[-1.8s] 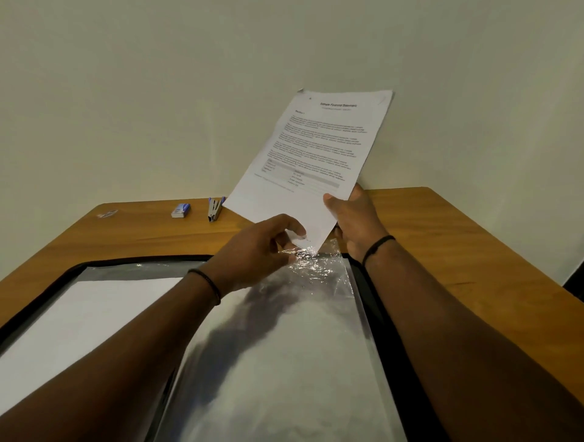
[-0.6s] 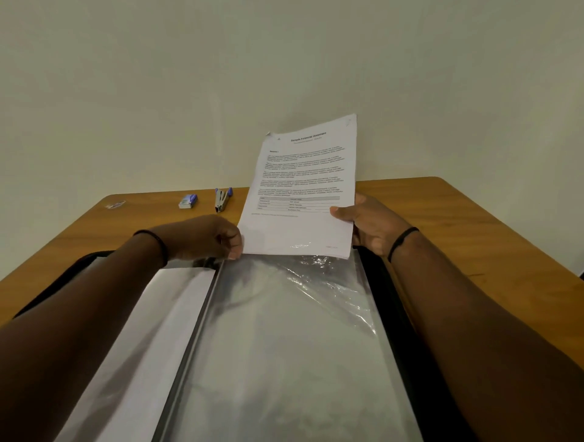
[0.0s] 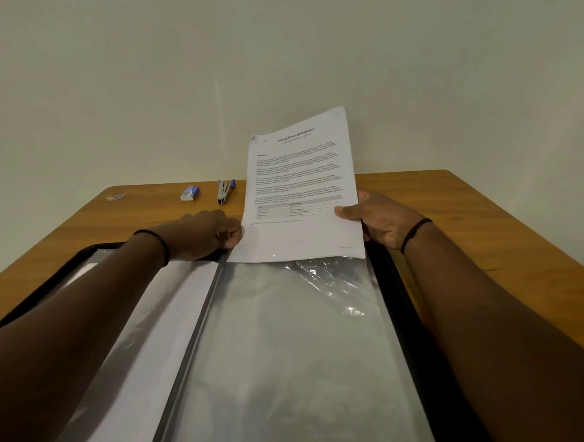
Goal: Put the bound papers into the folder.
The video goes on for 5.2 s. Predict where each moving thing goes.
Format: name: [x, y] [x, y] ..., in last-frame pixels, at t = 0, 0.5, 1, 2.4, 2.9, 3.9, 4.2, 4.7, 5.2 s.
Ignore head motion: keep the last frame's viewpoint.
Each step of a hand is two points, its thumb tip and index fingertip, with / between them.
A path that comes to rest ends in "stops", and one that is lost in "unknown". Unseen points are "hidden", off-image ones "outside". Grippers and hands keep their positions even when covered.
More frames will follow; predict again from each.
stapled printed white papers: [297, 190] [296, 221] [294, 225] [291, 266] [295, 285] [292, 353] [295, 352] [340, 320] [127, 351]
black zippered document folder: [196, 344] [196, 344] [196, 344] [196, 344] [196, 344] [196, 344] [196, 344] [196, 344] [279, 329]
left hand: [212, 237]/[225, 247] [309, 244]/[303, 244] [338, 225]/[331, 233] [259, 213]/[253, 191] [265, 206]/[260, 216] [284, 246]/[267, 246] [244, 255]/[226, 240] [166, 286]/[129, 273] [51, 298]/[39, 323]
right hand: [332, 212]/[325, 199] [327, 223]/[320, 215] [330, 227]/[323, 221] [310, 243]/[321, 235] [308, 254]/[317, 247] [328, 234]/[346, 230] [344, 295]/[374, 307] [373, 255]/[393, 266] [133, 282]/[139, 298]

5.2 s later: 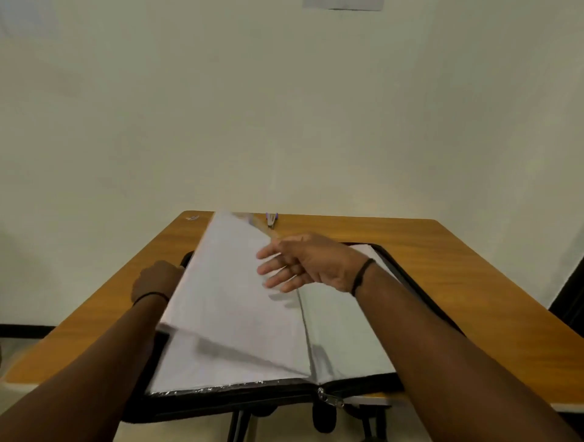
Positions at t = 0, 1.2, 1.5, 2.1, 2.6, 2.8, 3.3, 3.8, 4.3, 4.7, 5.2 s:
black zippered document folder: [306, 319] [346, 286] [354, 304] [334, 281] [326, 262] [328, 258] [330, 258] [331, 258] [333, 259] [337, 261] [285, 267]
left hand: [179, 271]/[170, 286] [346, 240]/[337, 225] [363, 291]/[358, 268] [338, 260]/[336, 242] [282, 262]/[274, 262] [275, 282]/[268, 291] [259, 299]/[264, 303] [256, 300]/[265, 303] [255, 298]/[266, 301] [261, 300]/[260, 303] [177, 278]/[173, 277]
right hand: [271, 246]/[264, 258] [377, 198]/[355, 223] [391, 295]/[409, 299] [341, 278]/[347, 261] [334, 258]/[339, 254] [326, 259]/[333, 275] [264, 300]/[292, 297] [262, 299]/[279, 303] [265, 299]/[276, 299] [287, 296]/[288, 296] [311, 322]/[317, 332]

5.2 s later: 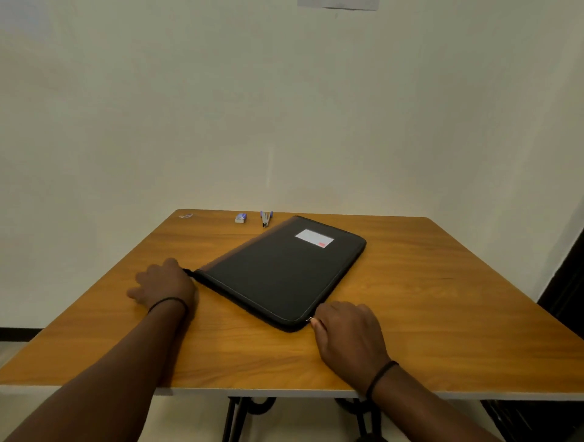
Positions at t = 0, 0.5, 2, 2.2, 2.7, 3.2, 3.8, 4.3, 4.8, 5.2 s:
black zippered document folder: [287, 266] [283, 264] [267, 279] [270, 278] [269, 277] [270, 274] [288, 267] [313, 263] [326, 253] [333, 246]
left hand: [179, 278]/[176, 276] [303, 316]/[296, 280] [302, 313]/[306, 291] [302, 312]/[306, 298] [298, 311]/[306, 298] [276, 277]/[277, 275] [263, 300]/[251, 288] [258, 266]/[249, 253] [298, 279]/[290, 258] [294, 268]/[295, 250]
right hand: [315, 320]/[321, 329] [305, 305]/[309, 314] [363, 289]/[374, 298] [363, 272]/[372, 279] [354, 248]/[362, 253] [356, 250]/[356, 259] [358, 281]/[341, 268] [306, 274]/[318, 258] [329, 260]/[342, 249] [335, 254]/[348, 243]

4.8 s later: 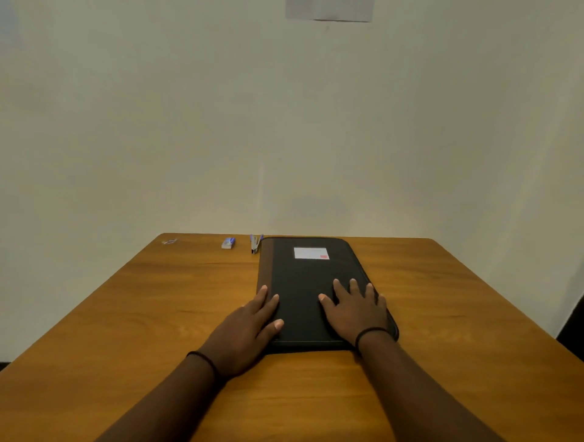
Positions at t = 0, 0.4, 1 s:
black zippered document folder: [318, 287] [327, 277] [322, 273]
left hand: [283, 320]/[278, 290] [282, 302]/[284, 279] [284, 299]/[284, 274]
right hand: [323, 293]/[338, 277] [330, 284]/[345, 270] [326, 280]/[341, 267]

